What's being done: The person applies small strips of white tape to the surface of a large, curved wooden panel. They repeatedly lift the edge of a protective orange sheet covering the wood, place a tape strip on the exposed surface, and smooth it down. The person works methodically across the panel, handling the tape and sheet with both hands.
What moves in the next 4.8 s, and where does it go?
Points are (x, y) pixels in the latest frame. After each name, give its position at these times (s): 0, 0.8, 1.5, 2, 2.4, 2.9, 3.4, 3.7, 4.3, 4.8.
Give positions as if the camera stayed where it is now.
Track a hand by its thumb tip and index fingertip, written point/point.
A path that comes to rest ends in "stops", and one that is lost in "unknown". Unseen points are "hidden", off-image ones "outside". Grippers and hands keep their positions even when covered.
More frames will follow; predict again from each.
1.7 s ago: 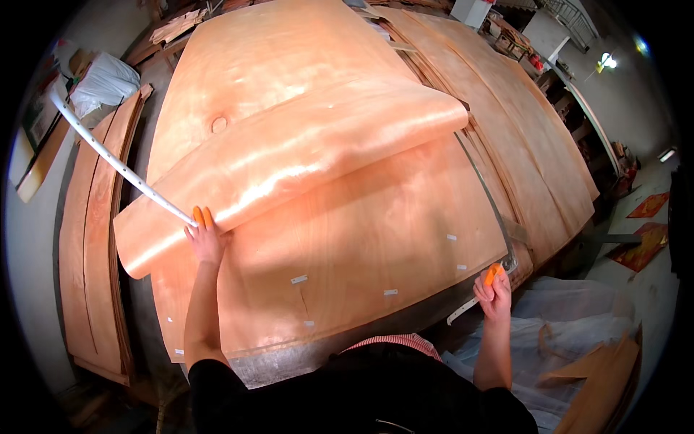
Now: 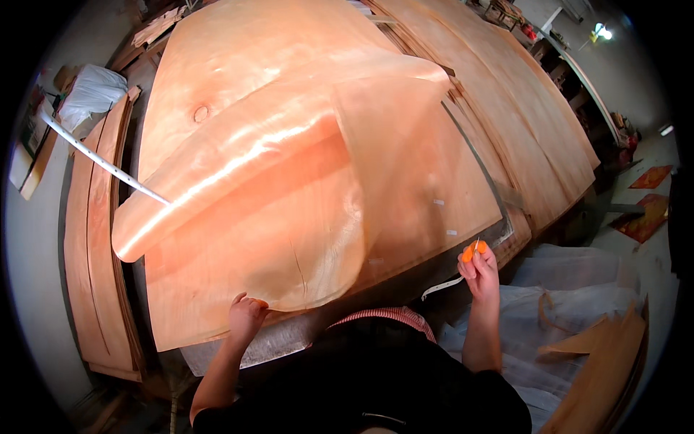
thin orange wood veneer sheet: (298, 206) (332, 191) (320, 195) (266, 214) (260, 230) (253, 238) (246, 237) (248, 208) (279, 145) (276, 128)
thin orange wood veneer sheet: (298, 217) (356, 246) (348, 236) (271, 292) stops
white perforated tape strip: (448, 284) (450, 280) (430, 259) (392, 244) (355, 262) (351, 242) (356, 238) (351, 232) (413, 279) (407, 270)
left hand: (268, 310)/(264, 308) (210, 222)/(207, 221) (200, 202)/(198, 203) (243, 255)/(233, 257) (257, 274)/(248, 277) (256, 313)/(247, 308) (233, 317)/(216, 305) (272, 274)/(257, 246) (244, 180)/(223, 163) (263, 190)/(246, 159)
right hand: (478, 251)/(469, 255) (451, 264)/(445, 264) (432, 246)/(428, 253) (390, 248)/(385, 238) (363, 259)/(357, 254) (359, 236)/(353, 229) (364, 232)/(358, 225) (350, 213)/(346, 205) (426, 255)/(417, 254) (426, 258)/(418, 258)

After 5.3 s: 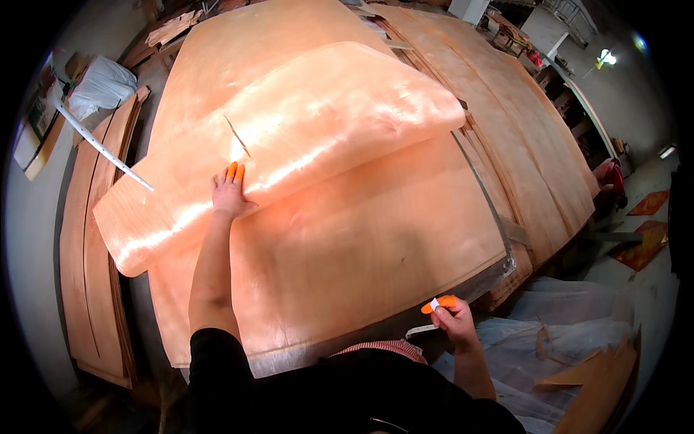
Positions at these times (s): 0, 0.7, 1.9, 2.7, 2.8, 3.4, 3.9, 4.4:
thin orange wood veneer sheet: (298, 146) (301, 152) (251, 173) stops
white perforated tape strip: (426, 327) (422, 330) (358, 333) (345, 339) (345, 339) (309, 324) (310, 309) (230, 322)
left hand: (253, 205)/(241, 166) (261, 190)/(240, 169) (305, 351)/(276, 333) (318, 354)/(293, 334) (318, 355)/(294, 336) (320, 349)/(292, 328) (258, 331)/(228, 321) (222, 333)/(204, 328)
right hand: (436, 310)/(427, 308) (432, 316)/(421, 312) (319, 319)/(317, 320) (299, 326)/(303, 326) (299, 325)/(303, 326) (315, 320)/(321, 319) (314, 307)/(319, 313) (230, 321)/(235, 325)

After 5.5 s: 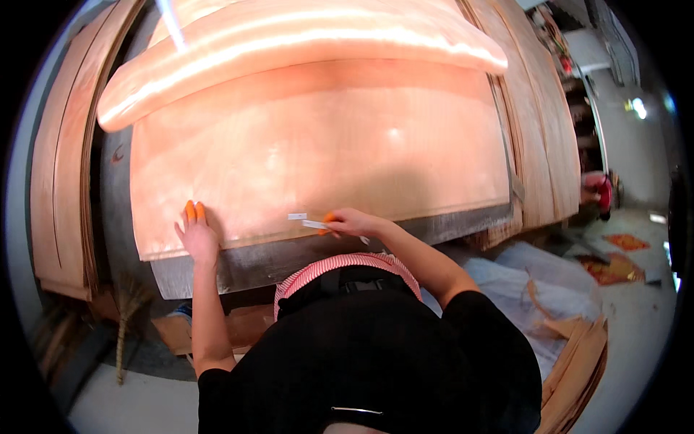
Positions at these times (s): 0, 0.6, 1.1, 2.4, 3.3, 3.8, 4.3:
white perforated tape strip: (318, 225) (386, 200) (388, 202) (407, 178) (482, 194) (490, 196) (483, 171)
left hand: (203, 222)/(195, 205) (343, 224)/(328, 194) (364, 240)/(353, 209) (376, 233)/(374, 210) (477, 212)/(485, 195) (476, 219)/(477, 201) (478, 191)/(477, 180)
right hand: (324, 226)/(322, 232) (395, 204)/(392, 208) (395, 204)/(394, 208) (410, 181)/(412, 179) (486, 198)/(484, 199) (495, 197)/(494, 198) (487, 175)/(484, 176)

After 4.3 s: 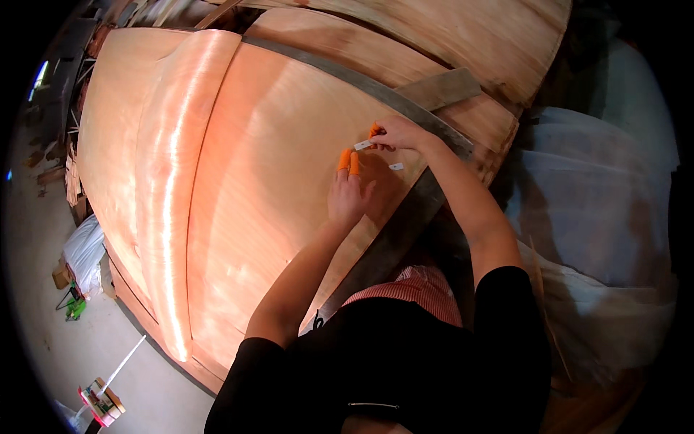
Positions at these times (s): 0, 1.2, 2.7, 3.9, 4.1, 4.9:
white perforated tape strip: (364, 144) (372, 137) (275, 295) (258, 332) stops
left hand: (374, 185)/(363, 171) (385, 174)/(368, 147) (266, 340)/(248, 345) (287, 336)/(264, 330) (288, 336)/(264, 330) (288, 328)/(264, 321)
right hand: (373, 142)/(375, 143) (375, 124)/(376, 122) (281, 287)/(282, 284) (265, 318)/(268, 315) (266, 316)/(269, 312) (264, 307)/(268, 305)

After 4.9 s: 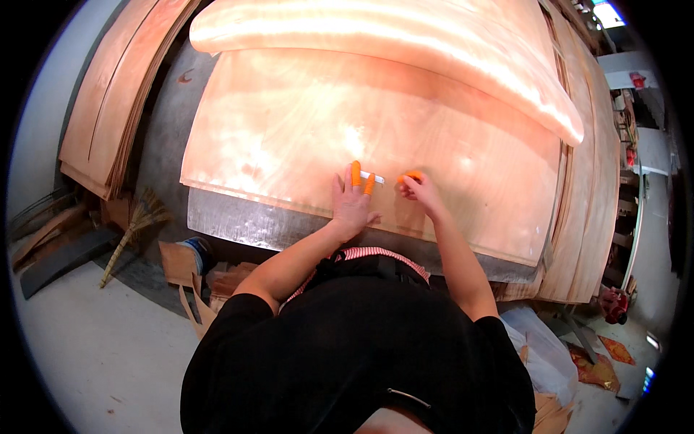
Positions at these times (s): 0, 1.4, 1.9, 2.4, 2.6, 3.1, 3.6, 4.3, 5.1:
thin orange wood veneer sheet: (401, 33) (401, 33) (401, 33) (399, 44) (405, 47) (385, 58) (391, 58) (406, 101) (392, 143)
left hand: (380, 214)/(370, 176) (318, 197)/(302, 167) (270, 180)/(241, 160) (314, 72)/(300, 44) (325, 35)/(311, 15) (303, 114)/(296, 83) (296, 39)/(290, 14) (269, 165)/(266, 132) outside
right hand: (404, 177)/(401, 180) (429, 198)/(429, 191) (439, 199)/(447, 187) (441, 203)/(456, 191) (436, 200)/(446, 192) (434, 199)/(452, 188) (491, 231)/(489, 217) (421, 246)/(433, 228) (424, 245)/(426, 231)

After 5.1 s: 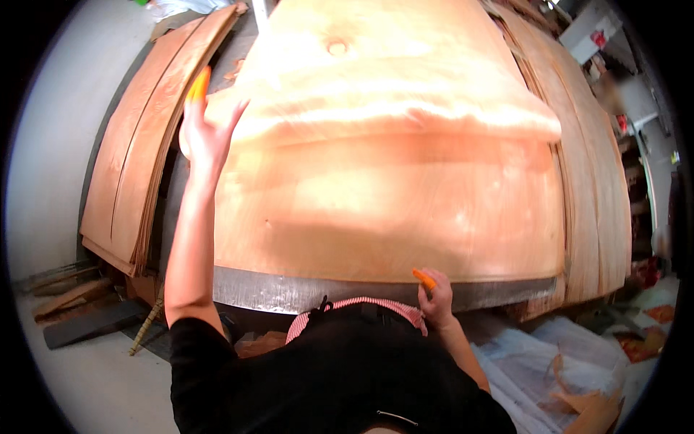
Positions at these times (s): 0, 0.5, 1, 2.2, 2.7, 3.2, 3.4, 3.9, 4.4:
white perforated tape strip: (261, 22) (258, 37) (249, 71) (405, 276) (396, 271) (376, 268) (381, 271) (394, 227) (411, 216)
left hand: (242, 106)/(213, 75) outside outside (390, 288)/(394, 256) (380, 295)/(364, 266) (399, 295)/(384, 266) (401, 295)/(387, 265) (396, 288)/(389, 260) (410, 255)/(394, 224)
right hand: (422, 286)/(420, 273) (414, 283)/(411, 272) (397, 286)/(393, 277) (419, 284)/(415, 287) (415, 270)/(410, 273) (391, 268)/(393, 272) (394, 270)/(395, 274) (412, 229)/(412, 233) (419, 213)/(423, 213)

